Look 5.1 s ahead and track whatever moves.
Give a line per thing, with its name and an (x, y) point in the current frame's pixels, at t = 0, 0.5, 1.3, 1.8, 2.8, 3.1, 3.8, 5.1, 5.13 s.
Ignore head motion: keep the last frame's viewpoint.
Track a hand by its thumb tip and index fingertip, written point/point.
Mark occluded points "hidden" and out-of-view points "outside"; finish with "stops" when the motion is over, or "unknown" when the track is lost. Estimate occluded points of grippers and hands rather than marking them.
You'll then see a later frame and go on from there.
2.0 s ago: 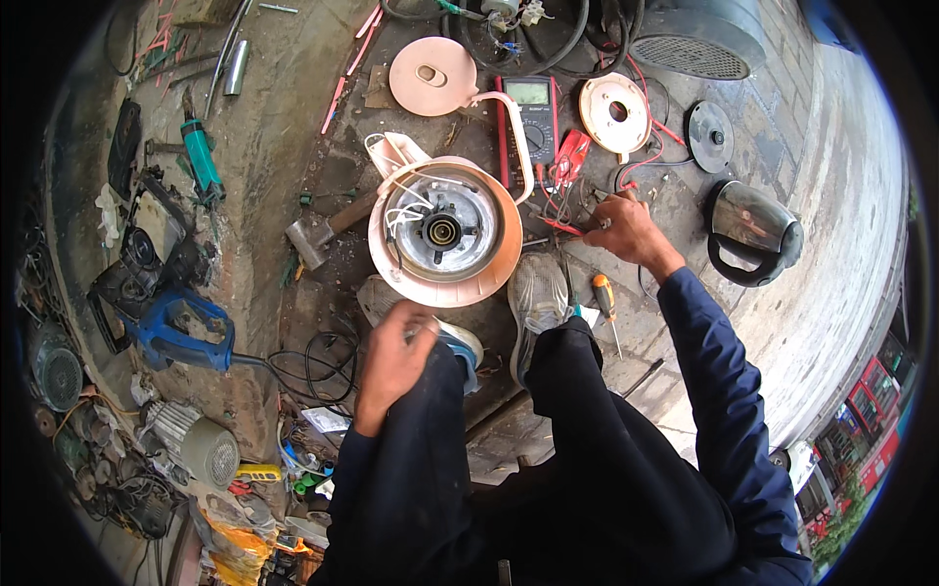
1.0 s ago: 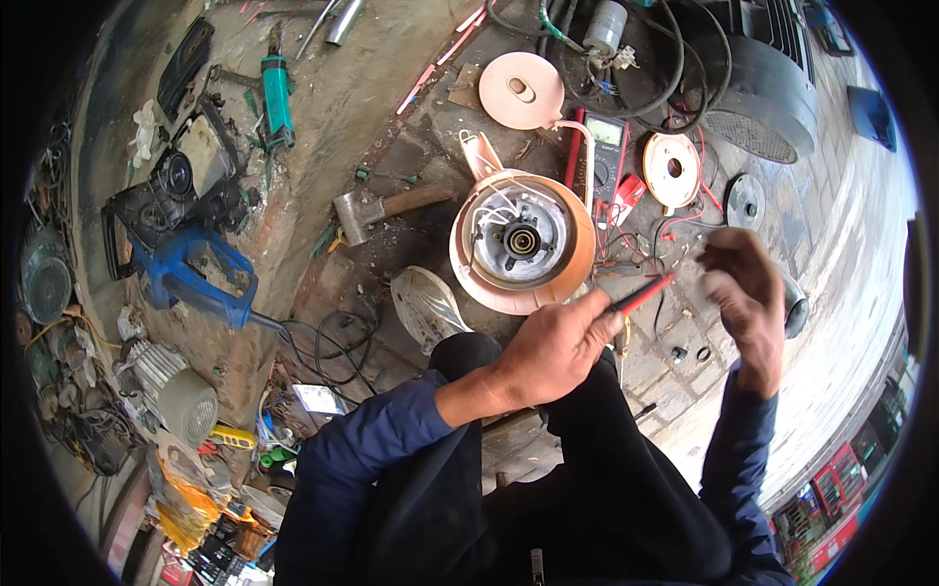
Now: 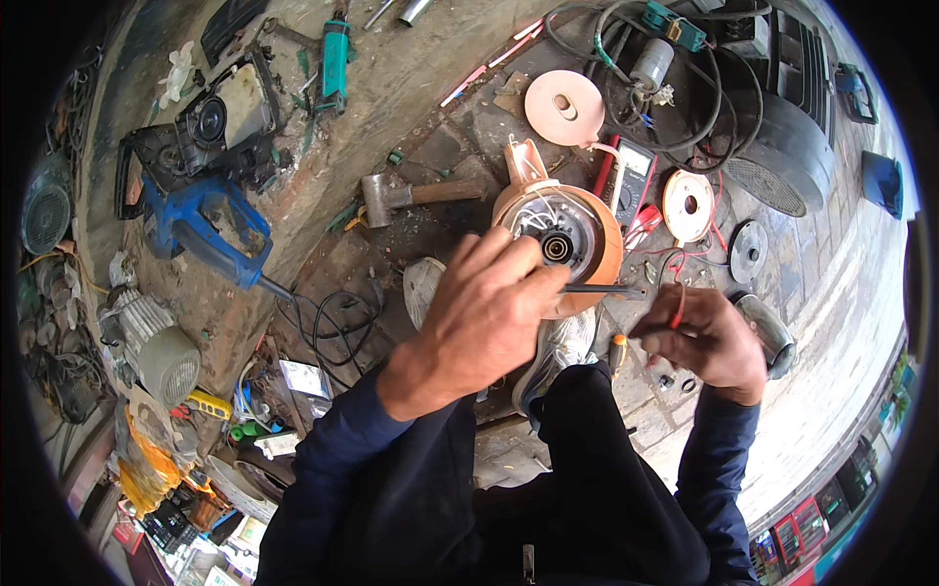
red multimeter probe: (676, 312) (697, 215) (615, 210) (618, 213) (623, 212) (624, 215) (599, 221) (623, 209) (622, 209)
black multimeter probe: (590, 289) (539, 232) (490, 194) (486, 189) (501, 196) (499, 196) (472, 197) (481, 198) (481, 198)
left hand: (541, 299)/(563, 268) (501, 238)/(511, 215) (514, 208)/(506, 195) (513, 201)/(508, 189) (518, 211)/(518, 197) (516, 210)/(516, 197) (501, 212)/(497, 198) (507, 213)/(508, 197) (507, 213)/(509, 196)
right hand: (649, 341)/(646, 334) (732, 230)/(714, 200) (593, 214)/(590, 195) (592, 214)/(595, 227) (589, 215)/(584, 207) (591, 216)/(586, 208) (574, 226)/(579, 212) (610, 203)/(617, 201) (611, 202)/(619, 201)

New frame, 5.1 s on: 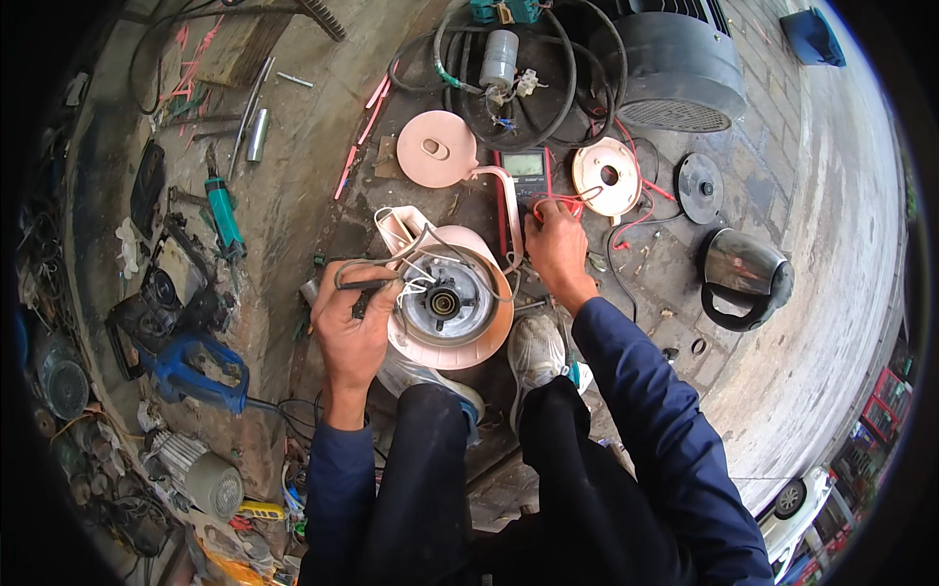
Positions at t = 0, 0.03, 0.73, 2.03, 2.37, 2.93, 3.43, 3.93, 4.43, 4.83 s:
red multimeter probe: (540, 214) (540, 214) (539, 206) (526, 231) (543, 215) (540, 217) (544, 217) (549, 217) (554, 217) (595, 238)
right hand: (524, 215)/(533, 209) (525, 214)/(535, 208) (525, 205)/(537, 205) (505, 231)/(514, 224) (529, 217)/(540, 206) (527, 220)/(535, 205) (531, 219)/(530, 203) (534, 216)/(529, 203) (543, 207)/(544, 198) (637, 197)/(594, 205)

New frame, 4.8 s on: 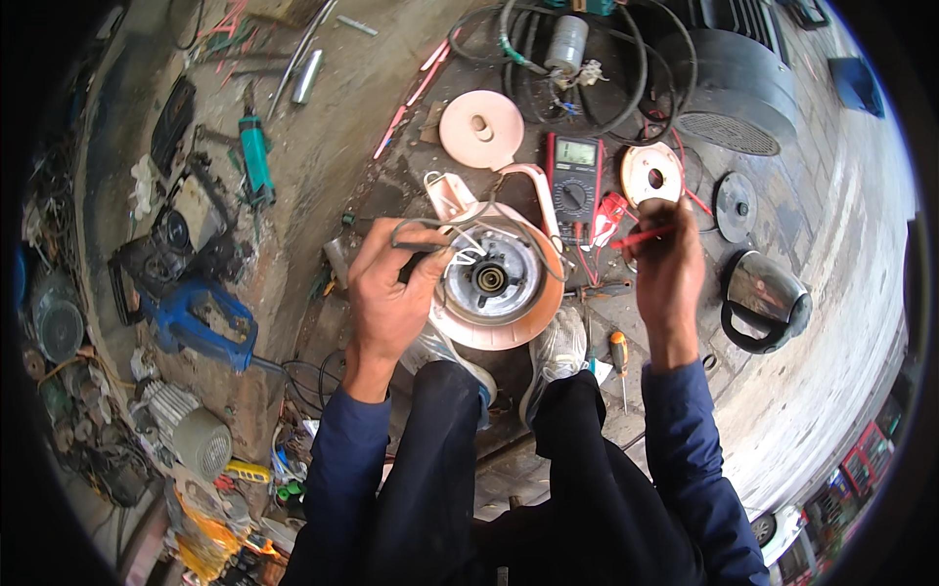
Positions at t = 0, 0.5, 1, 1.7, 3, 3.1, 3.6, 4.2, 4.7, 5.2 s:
red multimeter probe: (643, 237) (537, 264) (511, 254) (514, 251) (636, 208) (634, 213) (630, 249) stops
black multimeter probe: (421, 246) (425, 244) (427, 245) (425, 245) (631, 189) stops
pink electric kettle body: (493, 277) (493, 277) (493, 277) (493, 277) (493, 277) (493, 277) (493, 277) (491, 277) (476, 280) (461, 298)
left hand: (447, 253)/(439, 240) (449, 252)/(441, 239) (451, 252)/(444, 236) (450, 250)/(443, 236) (397, 275)/(391, 259) (413, 291)/(403, 277) (471, 312)/(405, 253) (446, 304)/(427, 267) (417, 297)/(408, 256) (396, 279)/(409, 242)
right hand: (689, 205)/(646, 205) (524, 268)/(527, 246) (504, 254)/(498, 240) (506, 251)/(502, 240) (659, 180)/(645, 181) (653, 192)/(638, 191) (641, 261)/(637, 256) (616, 363)/(631, 345) (594, 377)/(603, 359) (593, 363)/(604, 351)

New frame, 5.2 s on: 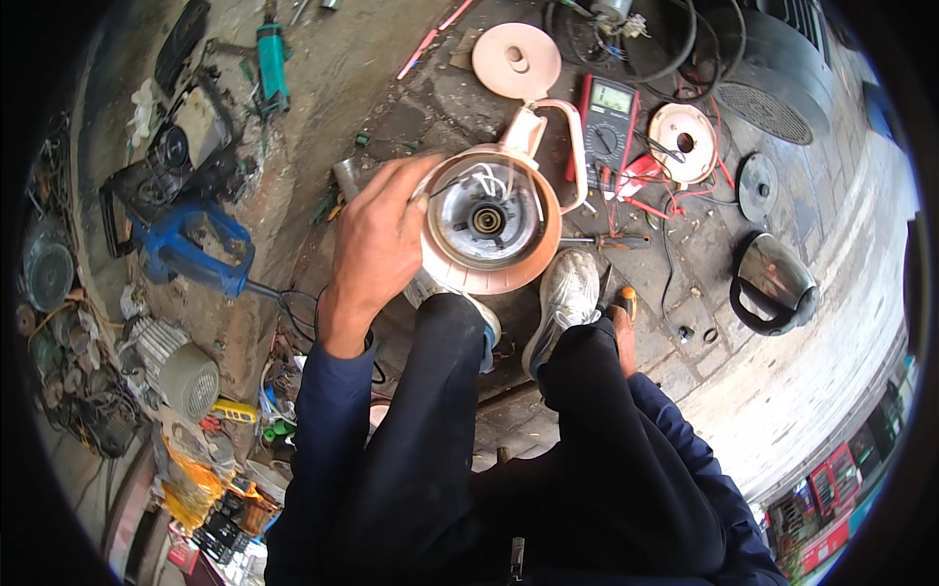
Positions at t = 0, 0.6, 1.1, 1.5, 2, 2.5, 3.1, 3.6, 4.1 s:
teal-handled long-nose pliers: (607, 300) (626, 310) (556, 311) (548, 288) (545, 278) (550, 272) (550, 261) (546, 254) (540, 250)
left hand: (416, 198)/(435, 158) (481, 242)/(448, 206) (502, 238)/(482, 198) (499, 235)/(483, 197) (496, 234)/(483, 196) (501, 235)/(486, 199) (506, 232)/(489, 197) stops
right hand: (598, 318)/(610, 307) (632, 315)/(623, 321) (542, 342)/(521, 344) (534, 310)/(519, 319) (530, 297)/(506, 295) (541, 291)/(522, 307) (538, 279)/(514, 297) (537, 275)/(514, 291) (531, 260)/(497, 272)

